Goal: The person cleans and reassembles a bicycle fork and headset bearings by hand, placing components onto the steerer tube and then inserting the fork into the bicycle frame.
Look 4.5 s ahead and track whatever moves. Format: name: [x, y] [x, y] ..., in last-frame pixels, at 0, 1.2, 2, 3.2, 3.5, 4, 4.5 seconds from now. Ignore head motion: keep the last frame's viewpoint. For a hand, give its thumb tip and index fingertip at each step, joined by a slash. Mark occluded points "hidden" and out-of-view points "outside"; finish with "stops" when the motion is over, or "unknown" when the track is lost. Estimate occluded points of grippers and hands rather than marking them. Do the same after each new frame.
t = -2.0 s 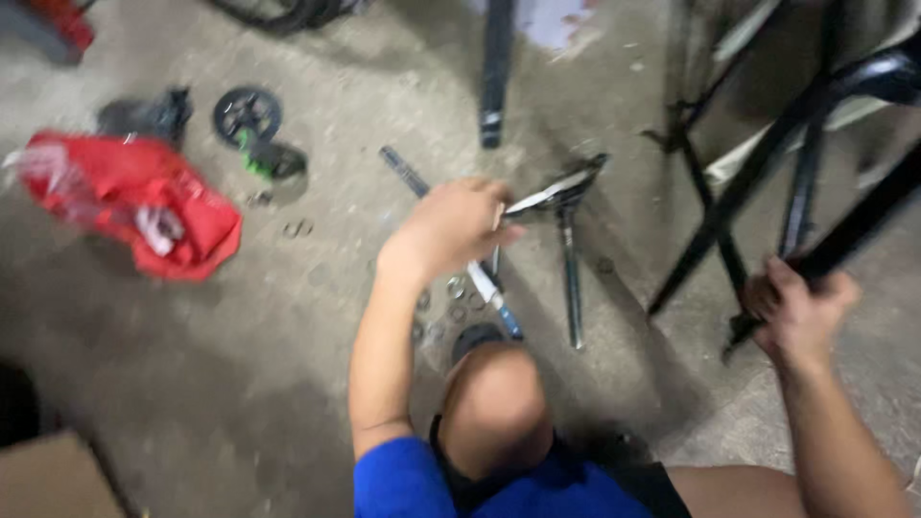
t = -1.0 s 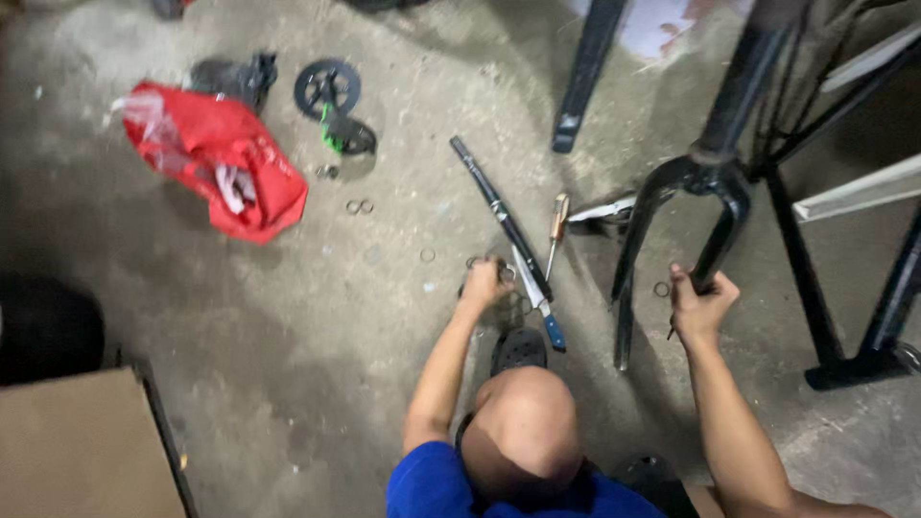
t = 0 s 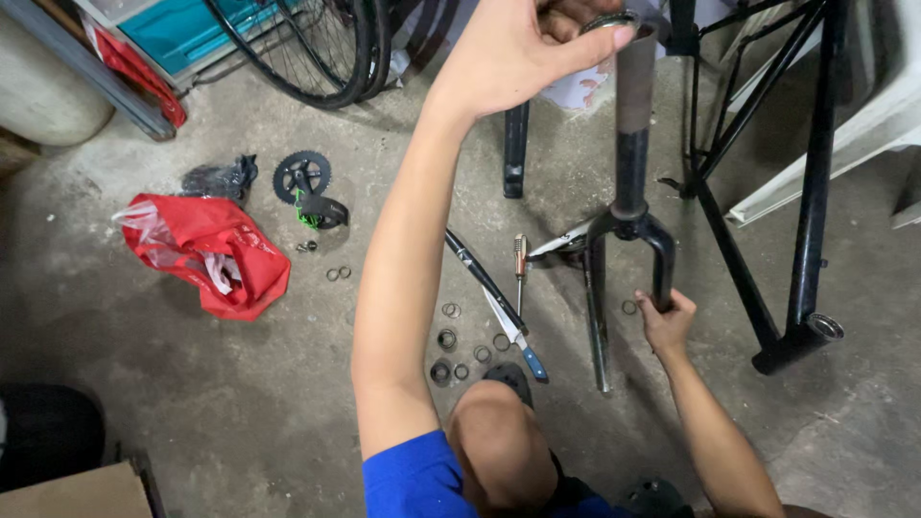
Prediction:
black bicycle fork: [627, 220] [625, 217] [613, 223] [605, 223] [608, 221] [629, 219] [684, 235]
silver headset bearing cup: [610, 24] [651, 14] [626, 30] [633, 50] [643, 41] [712, 22] [841, 84]
left hand: [627, 31]/[613, 7] [648, 38]/outside [591, 34]/[642, 4] [620, 95]/[638, 28] [635, 83]/[639, 18] [693, 53]/[696, 9] [867, 115]/[815, 78]
right hand: [639, 292]/[647, 301] [638, 288]/[644, 295] [634, 288]/[644, 296] [630, 290]/[639, 299] [628, 291]/[637, 299] [632, 290]/[637, 300] [670, 295]/[676, 302]

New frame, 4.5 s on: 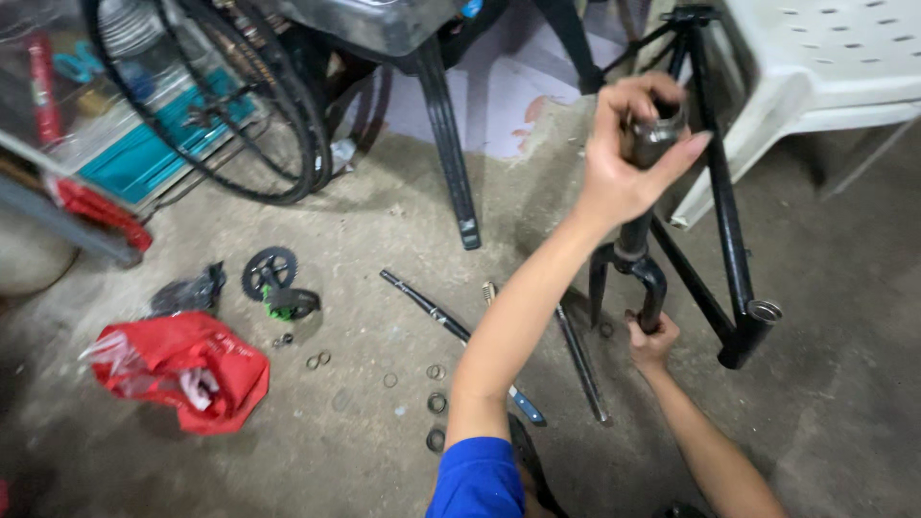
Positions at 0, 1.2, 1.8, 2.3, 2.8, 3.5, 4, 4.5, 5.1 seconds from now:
black bicycle fork: [629, 256] [638, 302] [645, 298] [646, 300] [652, 290] [635, 261] [619, 259] [598, 260] [608, 267]
silver headset bearing cup: [655, 127] [667, 167] [638, 159] [645, 162] [671, 175] [640, 162] [590, 165] [482, 200] [459, 303]
left hand: [697, 141]/[649, 121] [653, 144]/[682, 159] [614, 143]/[656, 139] [621, 146]/[673, 149] [648, 159]/[697, 170] [625, 163]/[650, 146] [574, 182]/[590, 139] [474, 181]/[497, 190] [432, 325]/[433, 332]
right hand: [631, 314]/[638, 320] [631, 343]/[635, 351] [637, 346]/[641, 357] [636, 345]/[640, 351] [652, 321]/[694, 288] [643, 226]/[645, 232] [612, 228]/[617, 229] [573, 217]/[591, 214] [588, 221]/[593, 225]

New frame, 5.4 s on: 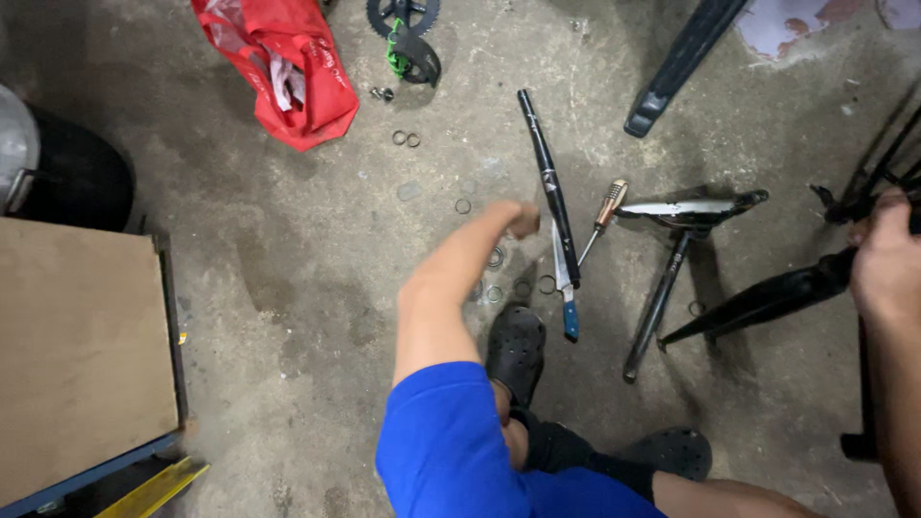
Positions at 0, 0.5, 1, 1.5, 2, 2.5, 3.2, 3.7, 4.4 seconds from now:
black bicycle fork: [842, 269] [832, 266] [830, 268] [839, 266] [846, 269] [803, 231] [707, 241] [661, 259] [670, 266]
silver headset bearing cup: [584, 225] [524, 257] stops
thin metal bearing ring: hidden hidden hidden hidden hidden hidden [609, 269] [630, 182] [681, 193]
left hand: [534, 240]/[541, 238] [542, 254]/[547, 242] [524, 250]/[531, 244] [533, 253]/[533, 248] [533, 251]/[532, 247] [549, 261]/[543, 252] [624, 267]/[617, 274] [647, 181]/[645, 179] [699, 198]/[694, 197]
right hand: [884, 212]/[857, 238] [882, 205]/[850, 234] [898, 206]/[861, 240] [897, 201]/[866, 232] [893, 214]/[871, 243] [813, 188]/[847, 176] [688, 201]/[720, 181] [637, 238]/[641, 206] [613, 253]/[628, 229]

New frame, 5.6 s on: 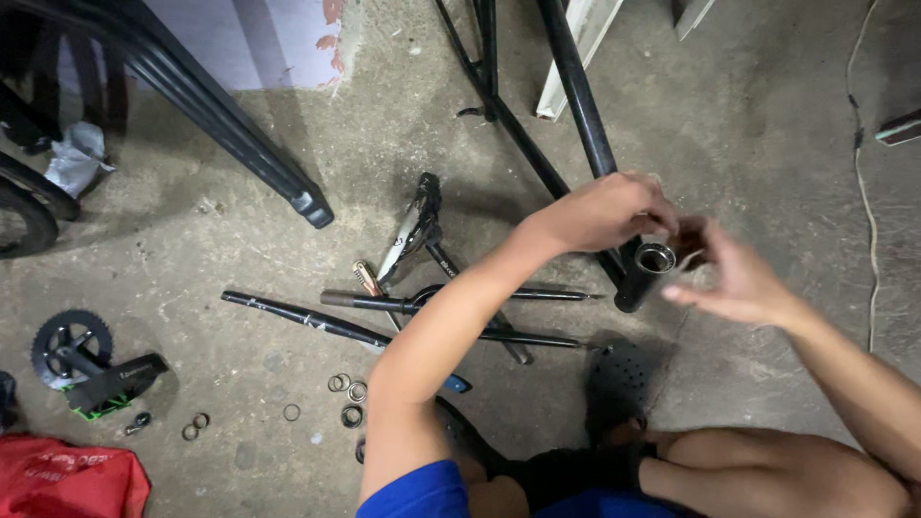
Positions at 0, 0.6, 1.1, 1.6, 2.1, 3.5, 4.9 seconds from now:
thin metal bearing ring: [655, 230] [646, 234] [651, 265] [653, 259] hidden hidden hidden
left hand: [663, 236]/[678, 227] [657, 249]/[669, 238] [647, 256]/[663, 246] [648, 253]/[662, 245] [673, 238]/[672, 233] [520, 168]/[521, 165] [307, 296]/[294, 298]
right hand: [667, 296]/[678, 223] [619, 309]/[648, 236] [614, 307]/[639, 237] [614, 301]/[645, 258] [609, 304]/[642, 231] [688, 279]/[670, 248] [512, 331]/[463, 296]

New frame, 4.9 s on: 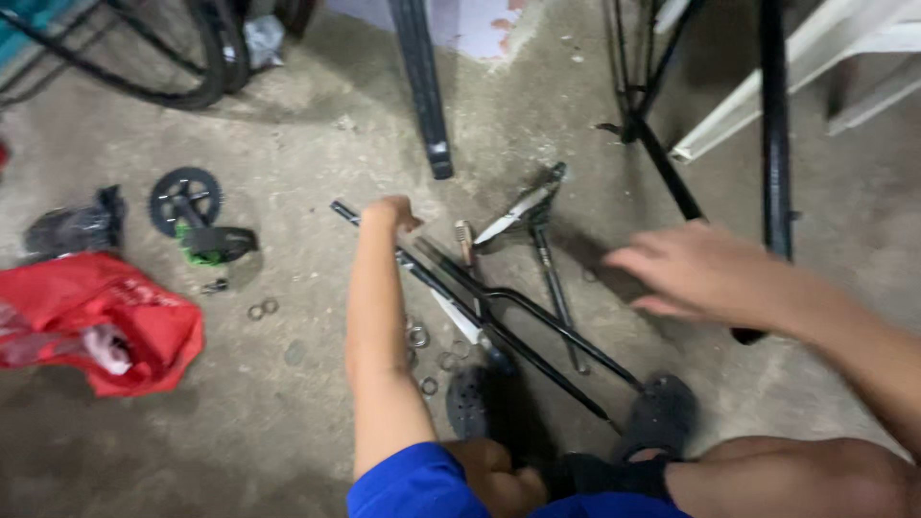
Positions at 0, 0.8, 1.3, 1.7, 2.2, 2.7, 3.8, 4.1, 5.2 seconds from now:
black bicycle fork: [482, 298] [499, 296] [513, 290] [505, 282] [526, 258] [535, 260] [543, 255] [549, 249] [570, 270]
silver headset bearing cup: [417, 337] [417, 337] [426, 328] [434, 321] [353, 163] [392, 147] [452, 142] [495, 137] [619, 153]
left hand: [420, 229]/[406, 228] [395, 280]/[388, 265] [438, 345]/[449, 315] [446, 321]/[448, 306] [384, 167]/[386, 150] [420, 147]/[426, 127] [494, 168]/[493, 108] [536, 165]/[533, 101] [601, 178]/[614, 108]
right hand: [651, 309]/[613, 262] [516, 301]/[525, 281] [522, 297]/[527, 280] [523, 290]/[527, 276] [543, 269]/[544, 262] [557, 268]/[554, 262] [555, 265]/[552, 260] [557, 260]/[556, 257] [588, 200]/[591, 121]

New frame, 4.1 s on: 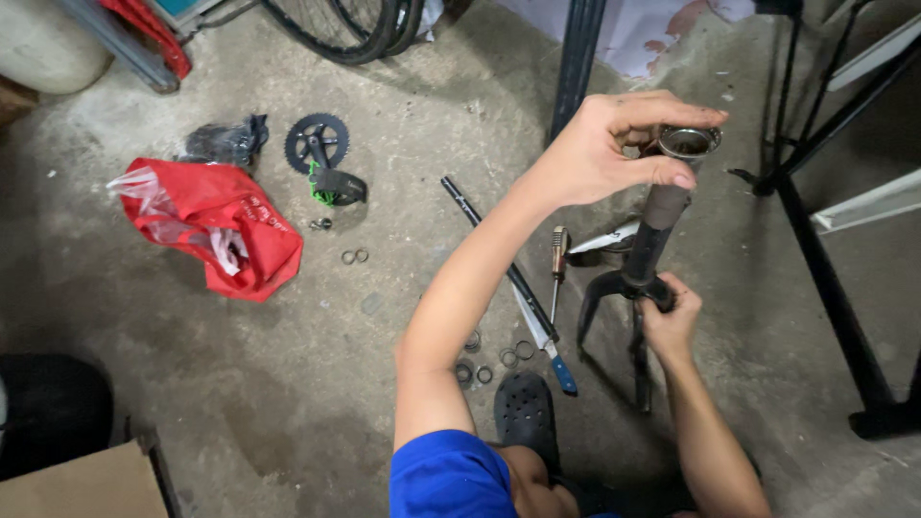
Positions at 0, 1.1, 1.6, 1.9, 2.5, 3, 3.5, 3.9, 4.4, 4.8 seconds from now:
black bicycle fork: [636, 282] [684, 309] [711, 311] [733, 325] [742, 334] [737, 331] [747, 337] [742, 336] [739, 335] [735, 331]
silver headset bearing cup: [688, 141] [773, 176] [835, 162] [853, 194] [863, 207] [864, 203] [869, 210] [868, 209] [867, 214] outside
left hand: [691, 185]/[712, 123] [750, 218]/[791, 152] [830, 199]/[832, 97] [839, 232]/[833, 130] [845, 247]/[851, 146] [811, 224]/[821, 157] [812, 232]/[827, 168] [817, 242]/[825, 173] [825, 251]/[829, 166] [823, 261]/[827, 169]
right hand: [644, 294]/[645, 291] [727, 236]/[758, 159] [889, 186]/[868, 101] [873, 231]/[879, 136] [883, 238]/[889, 151] [882, 231]/[886, 148] [887, 241]/[884, 153] [881, 239]/[883, 154] [893, 241]/[901, 157] outside

